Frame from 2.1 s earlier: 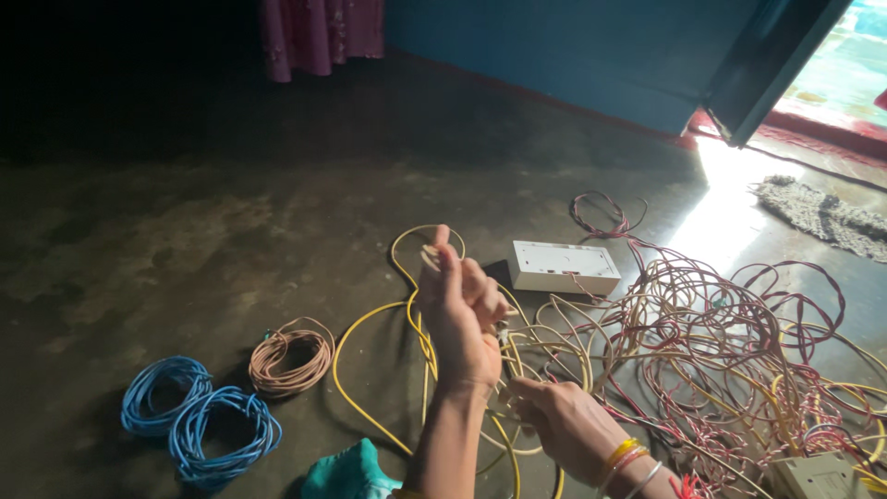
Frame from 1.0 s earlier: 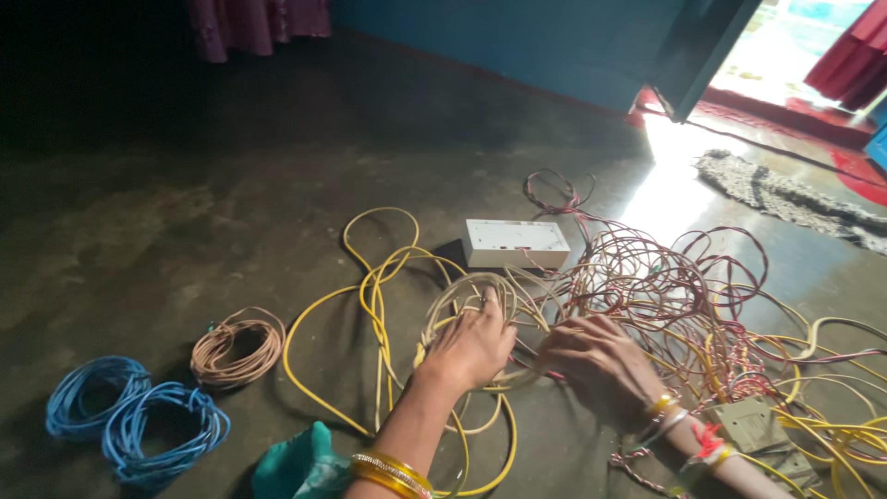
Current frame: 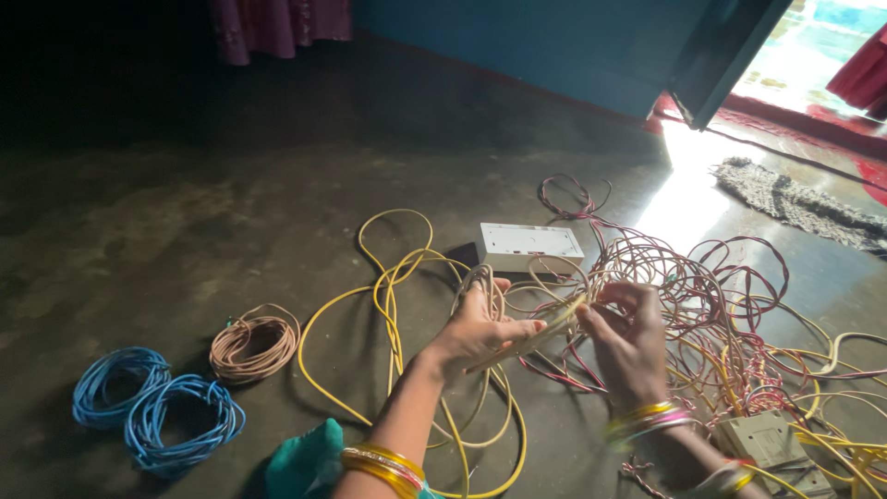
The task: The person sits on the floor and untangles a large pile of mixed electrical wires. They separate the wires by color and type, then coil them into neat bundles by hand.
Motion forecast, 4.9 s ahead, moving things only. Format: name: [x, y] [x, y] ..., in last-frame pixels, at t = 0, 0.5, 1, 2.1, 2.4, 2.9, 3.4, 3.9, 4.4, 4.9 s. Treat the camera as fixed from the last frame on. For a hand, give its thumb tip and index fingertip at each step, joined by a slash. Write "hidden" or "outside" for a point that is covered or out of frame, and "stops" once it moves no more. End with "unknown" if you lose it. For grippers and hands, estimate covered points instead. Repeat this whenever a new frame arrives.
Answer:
beige cable coil: [492, 305] [462, 286] [482, 303] [470, 307] [496, 315] [527, 334] [541, 323] [520, 302] [591, 308] [624, 335]
left hand: [536, 328]/[505, 283] [509, 294]/[486, 268] [522, 342]/[504, 292] [518, 331]/[494, 325] [522, 347]/[505, 340] [570, 360]/[550, 356] [534, 290]/[574, 325] [495, 278]/[501, 278] [566, 313]/[558, 254] [634, 286]/[647, 320]
right hand: [581, 305]/[605, 285] [537, 328]/[521, 322] [572, 344]/[562, 318] [591, 310]/[571, 309] [545, 334]/[538, 300] [574, 361]/[562, 324] [572, 334]/[564, 307] [584, 324]/[570, 308] [647, 329]/[636, 302] [639, 293]/[615, 279]

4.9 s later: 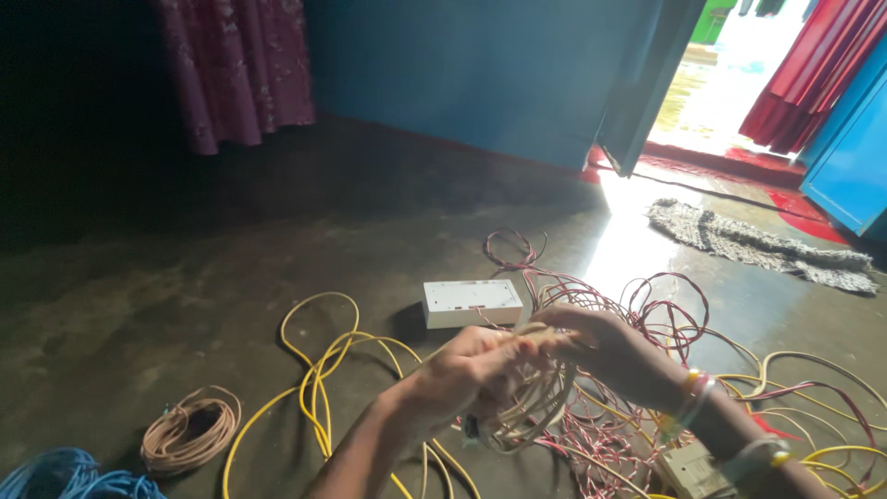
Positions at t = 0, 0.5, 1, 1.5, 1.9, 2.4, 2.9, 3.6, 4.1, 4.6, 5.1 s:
beige cable coil: [527, 388] [463, 361] [445, 321] [376, 225] [343, 259] [402, 260] [429, 308] [494, 362] [430, 289] [387, 280] [368, 292]
left hand: [522, 344]/[539, 373] [436, 302]/[476, 335] [383, 282]/[431, 274] [307, 205]/[336, 176] [319, 231]/[333, 247] [428, 254]/[431, 258] [460, 325]/[459, 305] [454, 330]/[497, 341] [360, 258]/[413, 230] [361, 248]/[378, 285] [369, 271]/[383, 291]
right hand: [540, 347]/[525, 333] [531, 281]/[523, 305] [521, 284]/[502, 300] [491, 335]/[461, 340] [480, 390]/[467, 367] [492, 353]/[469, 334] [529, 366]/[546, 355] [526, 293]/[511, 318] [468, 341]/[451, 330] [431, 394]/[416, 379] [414, 398]/[420, 397]

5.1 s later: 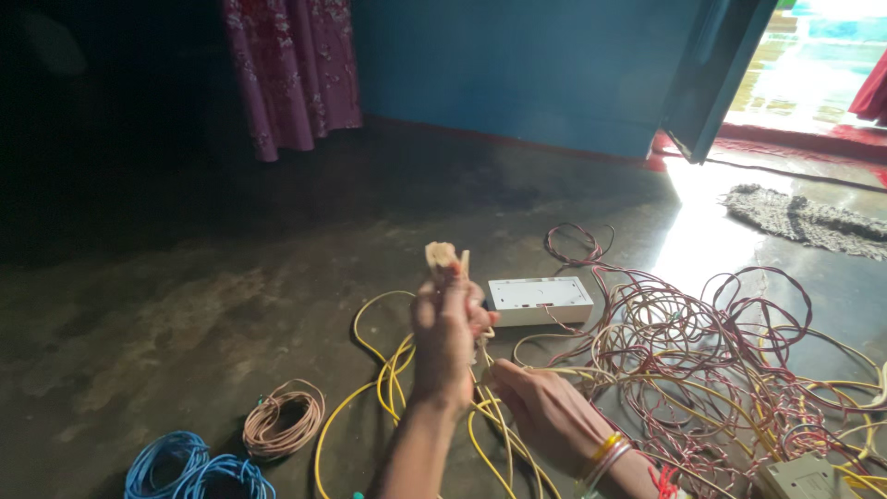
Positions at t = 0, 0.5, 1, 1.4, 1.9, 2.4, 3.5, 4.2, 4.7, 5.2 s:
beige cable coil: [450, 284] [499, 312] [490, 362] [487, 394] [519, 393] [552, 375] [567, 368] [552, 454] [562, 403] [559, 382]
left hand: [454, 262]/[467, 283] [554, 346]/[532, 321] [535, 364]/[518, 373] [550, 440]/[511, 425] [535, 408]/[522, 415] [575, 368]/[563, 396] [522, 342]/[554, 323] [568, 422]/[544, 459] [557, 365]/[550, 400] [535, 345]/[535, 384]
right hand: [500, 390]/[505, 389] [526, 411]/[522, 404] [579, 395]/[601, 372] [572, 401]/[572, 336] [610, 373]/[605, 340] [603, 357]/[598, 347] [604, 362]/[558, 368] [554, 454]/[546, 447] [564, 397]/[556, 384] [564, 352]/[557, 355]

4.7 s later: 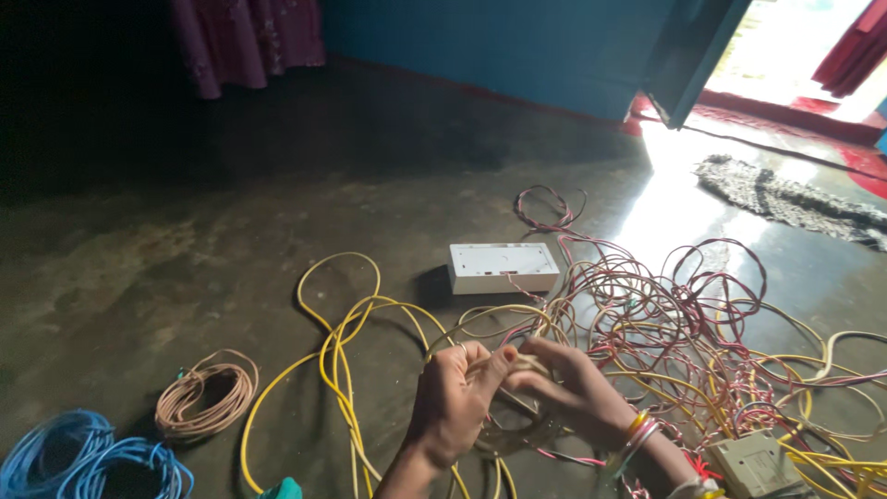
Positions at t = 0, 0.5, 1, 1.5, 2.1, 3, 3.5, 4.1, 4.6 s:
beige cable coil: [516, 388] [513, 365] [504, 338] [518, 394] [521, 409] [505, 382] [528, 390] [631, 282] [662, 381]
left hand: [512, 349]/[502, 386] [489, 325]/[488, 368] [447, 320]/[466, 351] [513, 348]/[532, 392] [520, 359]/[523, 387] [479, 325]/[504, 361] [520, 374]/[527, 375] [458, 352]/[420, 378] [745, 331]/[737, 404]
right hand: [518, 381]/[511, 365] [522, 331]/[515, 334] [515, 323]/[501, 327] [529, 382]/[518, 389] [552, 392]/[526, 374] [547, 301]/[527, 318] [520, 388]/[525, 311] [668, 270]/[643, 288] [683, 376]/[661, 376]

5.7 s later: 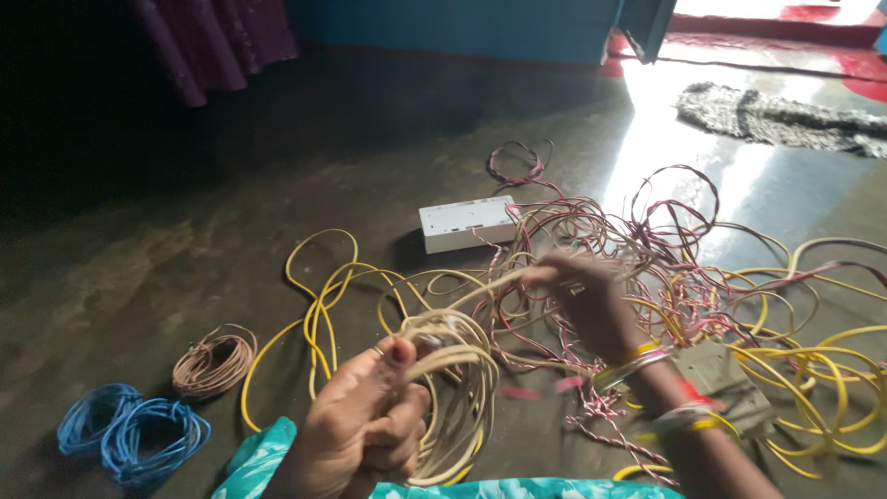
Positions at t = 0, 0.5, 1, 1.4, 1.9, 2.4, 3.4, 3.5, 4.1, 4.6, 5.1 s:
beige cable coil: [443, 395] [437, 286] [487, 256] [508, 234] [491, 248] [481, 283] [486, 276] [496, 261] [479, 268] [460, 271] [436, 293]
left hand: [389, 347]/[434, 365] [372, 236]/[404, 251] [452, 217]/[477, 236] [555, 217]/[524, 219] [547, 269]/[528, 250] [537, 287]/[511, 272] [494, 271]/[488, 258] [507, 260]/[503, 247] [503, 296]/[504, 250] [454, 309]/[465, 250] [450, 323]/[448, 282]
right hand: [544, 270]/[528, 269] [517, 328]/[506, 315] [521, 364]/[510, 337] [528, 355]/[541, 333] [525, 345]/[519, 327] [530, 341]/[532, 308] [526, 321]/[508, 330] [567, 278]/[514, 313] [568, 245]/[529, 288] [539, 264]/[500, 281] [550, 291]/[552, 261]

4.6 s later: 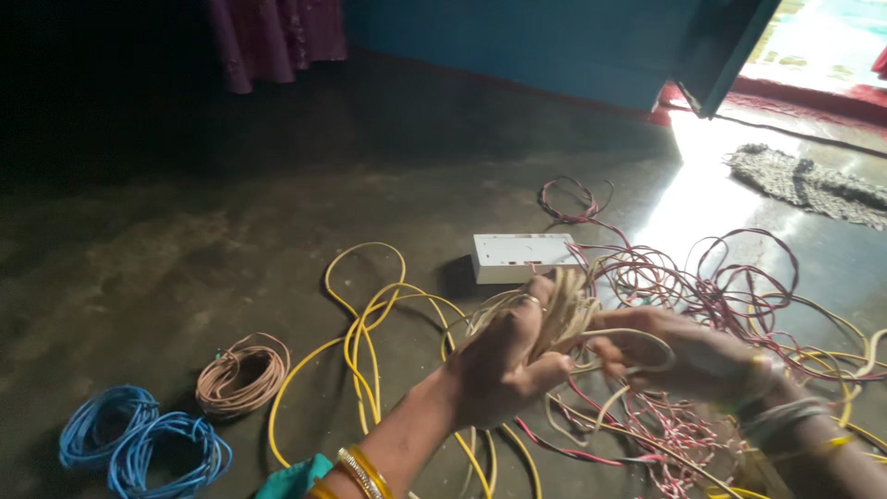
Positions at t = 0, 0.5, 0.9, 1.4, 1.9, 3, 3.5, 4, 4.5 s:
beige cable coil: [554, 316] [512, 334] [521, 347] [498, 330] [539, 358] [467, 338] [502, 344] [478, 348] [475, 308]
tangled red and black wires: [679, 319] [668, 322] [659, 319] [667, 321] [677, 330] [661, 330] [655, 328] [647, 329] [656, 307]
left hand: [561, 365]/[569, 295] [531, 373]/[523, 322] [544, 357]/[533, 347] [550, 387]/[508, 322] [578, 402]/[543, 406] [528, 354]/[497, 355] [520, 334]/[518, 362] [464, 309]/[481, 339] [458, 269]/[481, 294]
right hand: [651, 322]/[584, 330] [631, 346]/[634, 313] [640, 301]/[630, 287] [614, 268]/[617, 305] [630, 320]/[644, 347] [647, 302]/[640, 296] [606, 313]/[594, 301] [589, 284]/[562, 271] [602, 205]/[592, 211]

